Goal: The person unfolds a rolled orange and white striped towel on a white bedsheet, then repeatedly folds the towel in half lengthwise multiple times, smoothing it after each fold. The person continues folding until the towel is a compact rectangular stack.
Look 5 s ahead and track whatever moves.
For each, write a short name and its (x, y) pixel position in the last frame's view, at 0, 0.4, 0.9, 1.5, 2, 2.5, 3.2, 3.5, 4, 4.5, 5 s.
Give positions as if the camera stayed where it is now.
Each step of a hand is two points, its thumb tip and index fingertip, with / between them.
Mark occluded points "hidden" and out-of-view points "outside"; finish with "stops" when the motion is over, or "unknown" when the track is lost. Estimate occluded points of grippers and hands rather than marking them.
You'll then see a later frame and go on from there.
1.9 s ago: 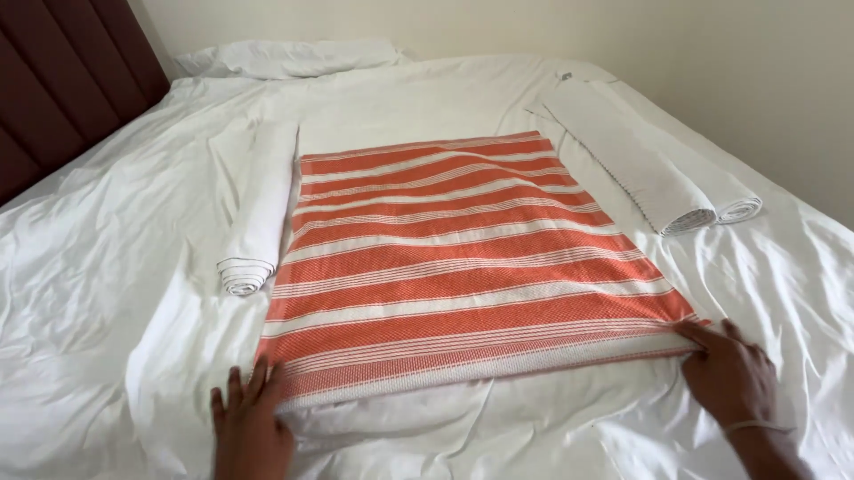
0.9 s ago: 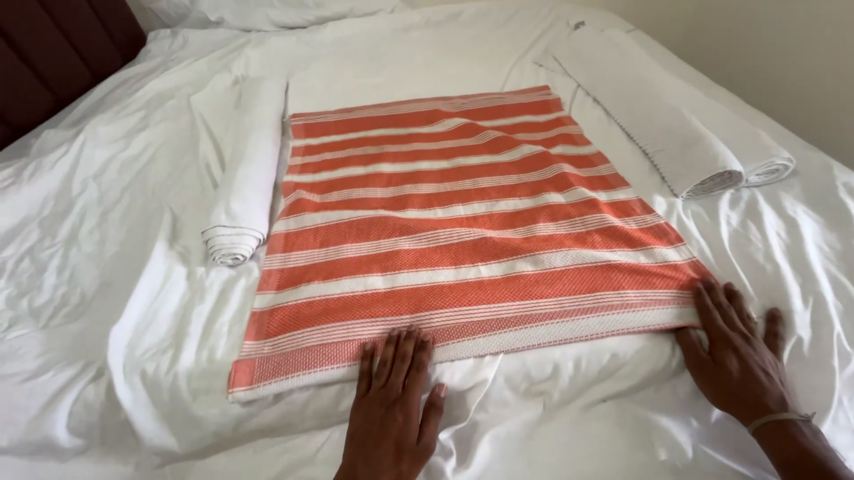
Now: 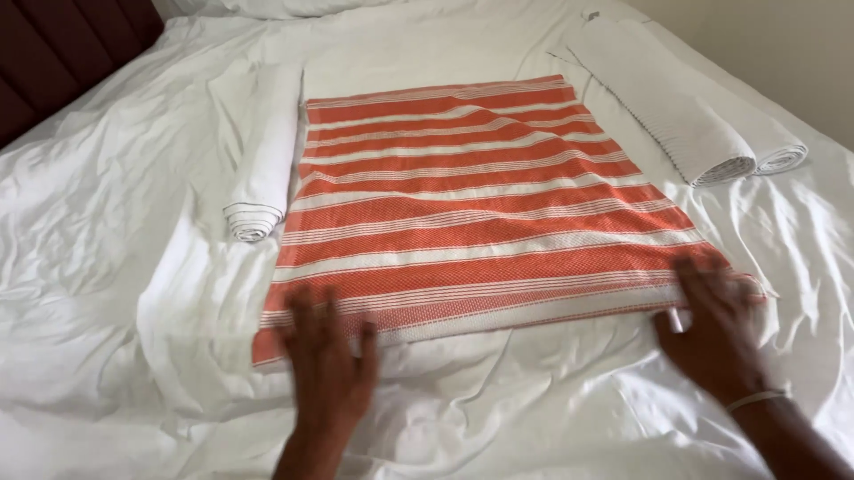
orange and white striped towel: (470, 200) (457, 193) (457, 195) (464, 194) (460, 196) (462, 182) (459, 181) (454, 182) (446, 183) (460, 118) (459, 190)
left hand: (369, 325)/(328, 287) (425, 341)/(406, 296) (356, 341)/(327, 287) (273, 341)/(267, 299) (243, 342)/(246, 320) (254, 310)/(247, 315) (402, 326)/(374, 284) (373, 318)/(357, 284) (251, 269)/(268, 238) (235, 247)/(265, 209) (252, 349)/(284, 298)
right hand: (653, 312)/(669, 260) (564, 333)/(545, 287) (590, 322)/(572, 282) (729, 304)/(717, 270) (737, 274)/(734, 258) (709, 251)/(724, 247) (541, 304)/(541, 256) (668, 284)/(677, 243) (661, 242)/(645, 233) (718, 175)/(700, 144) (705, 294)/(687, 269)

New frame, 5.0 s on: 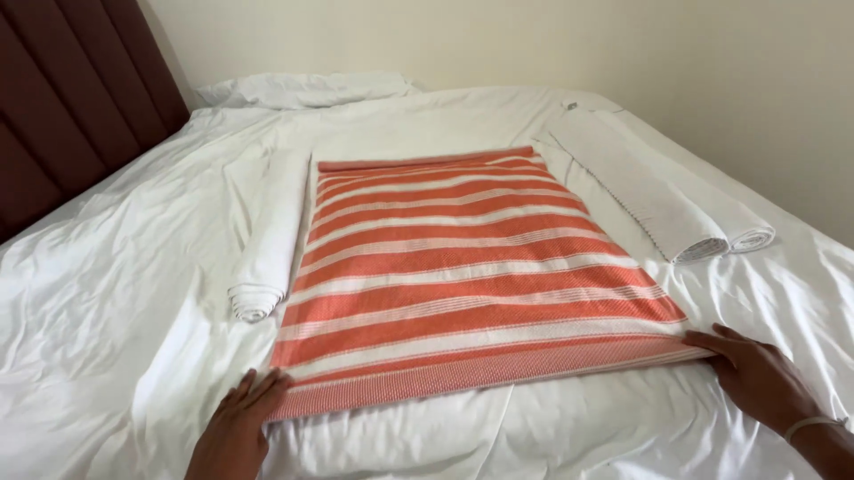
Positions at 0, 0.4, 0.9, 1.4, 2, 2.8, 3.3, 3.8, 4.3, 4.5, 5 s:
left hand: (251, 429)/(286, 373) (276, 439)/(273, 371) (432, 398)/(411, 359) (432, 393)/(410, 356) (296, 386)/(276, 358) (324, 420)/(334, 382) (272, 410)/(287, 375) (252, 429)/(279, 408) (253, 399)/(253, 397) (259, 402)/(257, 399) (283, 379)/(259, 363)
right hand: (706, 362)/(685, 336) (708, 361)/(688, 329) (456, 371)/(453, 334) (621, 320)/(622, 293) (580, 356)/(577, 325) (665, 350)/(672, 323) (716, 367)/(698, 338) (741, 376)/(719, 349) (725, 350)/(721, 343) (714, 339)/(714, 334) (665, 319)/(673, 304)

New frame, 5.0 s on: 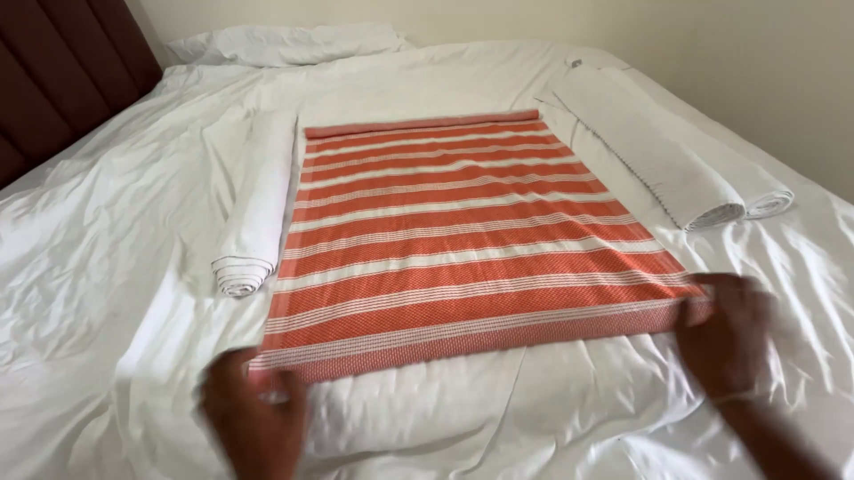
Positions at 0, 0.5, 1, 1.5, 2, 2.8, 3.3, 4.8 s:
left hand: (271, 370)/(244, 354) (388, 378)/(372, 337) (388, 376)/(372, 339) (354, 371)/(331, 335) (343, 367)/(301, 331) (373, 375)/(370, 340) (319, 378)/(321, 347) (245, 391)/(238, 378)
right hand: (687, 300)/(696, 283) (508, 361)/(512, 308) (654, 300)/(679, 275) (582, 338)/(587, 295) (581, 338)/(587, 296) (674, 322)/(671, 284) (690, 320)/(679, 283) (740, 329)/(742, 305)

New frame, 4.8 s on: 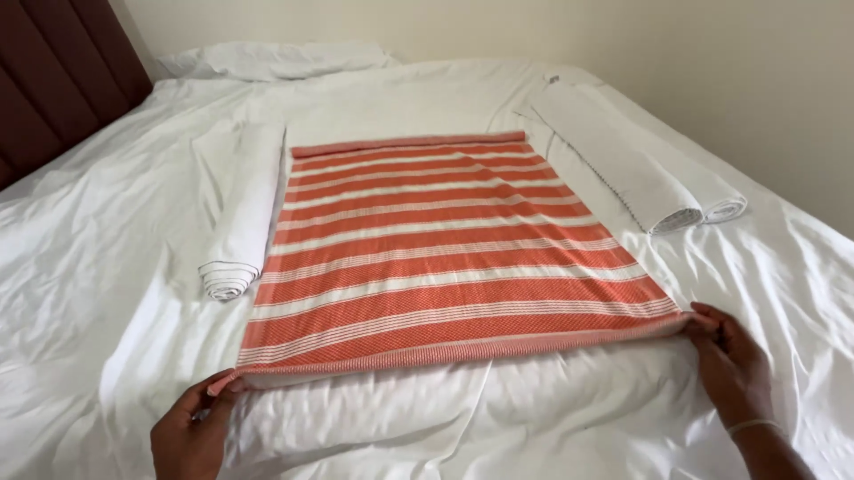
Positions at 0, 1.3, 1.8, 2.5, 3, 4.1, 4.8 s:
left hand: (237, 388)/(230, 376) (389, 373)/(365, 338) (385, 368)/(368, 335) (334, 358)/(299, 318) (368, 359)/(343, 327) (302, 352)/(272, 336) (301, 355)/(270, 338)
right hand: (692, 327)/(694, 305) (506, 359)/(504, 314) (631, 331)/(646, 290) (631, 334)/(647, 296) (504, 368)/(498, 323) (670, 327)/(688, 324) (698, 323)/(703, 329)

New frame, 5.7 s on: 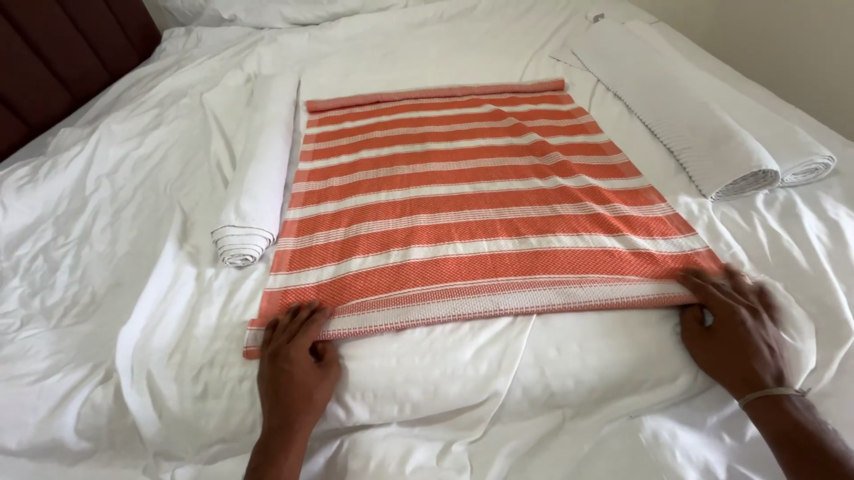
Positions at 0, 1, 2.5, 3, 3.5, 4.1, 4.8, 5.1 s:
orange and white striped towel: (467, 199) (472, 226) (459, 197) (452, 207) (459, 197) (464, 210) stops
left hand: (320, 341)/(324, 307) (242, 419)/(285, 359) (431, 346)/(416, 305) (439, 357)/(425, 317) (423, 347)/(404, 302) (417, 352)/(391, 311) (343, 328)/(297, 305) (306, 332)/(242, 320)
right hand: (691, 309)/(677, 272) (784, 362)/(744, 322) (704, 432)/(701, 406) unknown

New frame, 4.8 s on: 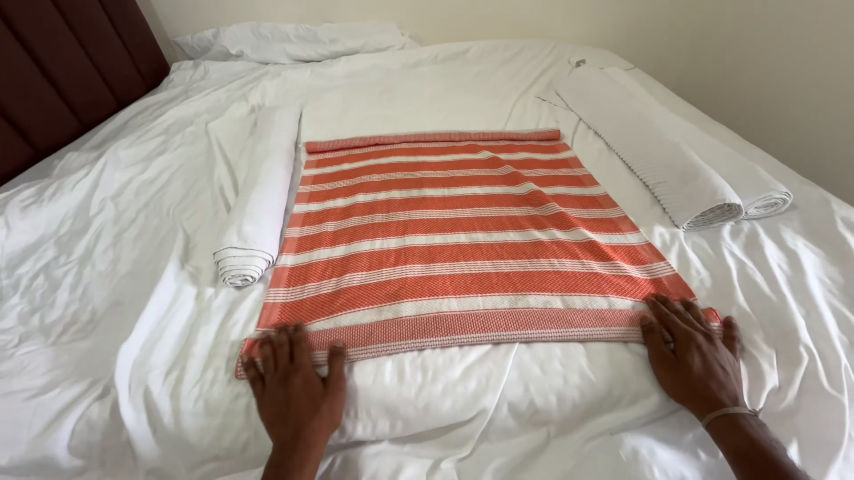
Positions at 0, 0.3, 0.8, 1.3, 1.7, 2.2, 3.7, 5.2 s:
orange and white striped towel: (454, 231) (454, 235) (453, 231) (451, 235) (457, 235) (457, 234) (466, 257) (459, 249)
left hand: (338, 346)/(295, 325) (303, 350)/(242, 338) (416, 367)/(397, 323) (414, 367)/(395, 325) (385, 354)/(359, 320) (317, 353)/(277, 324) (247, 382)/(244, 364) (421, 384)/(406, 340)
right hand: (649, 322)/(653, 297) (667, 322)/(677, 297) (460, 365)/(457, 318) (640, 345)/(654, 298) (665, 335)/(689, 296) (664, 333)/(687, 292) (747, 363)/(725, 337) (432, 391)/(438, 338)

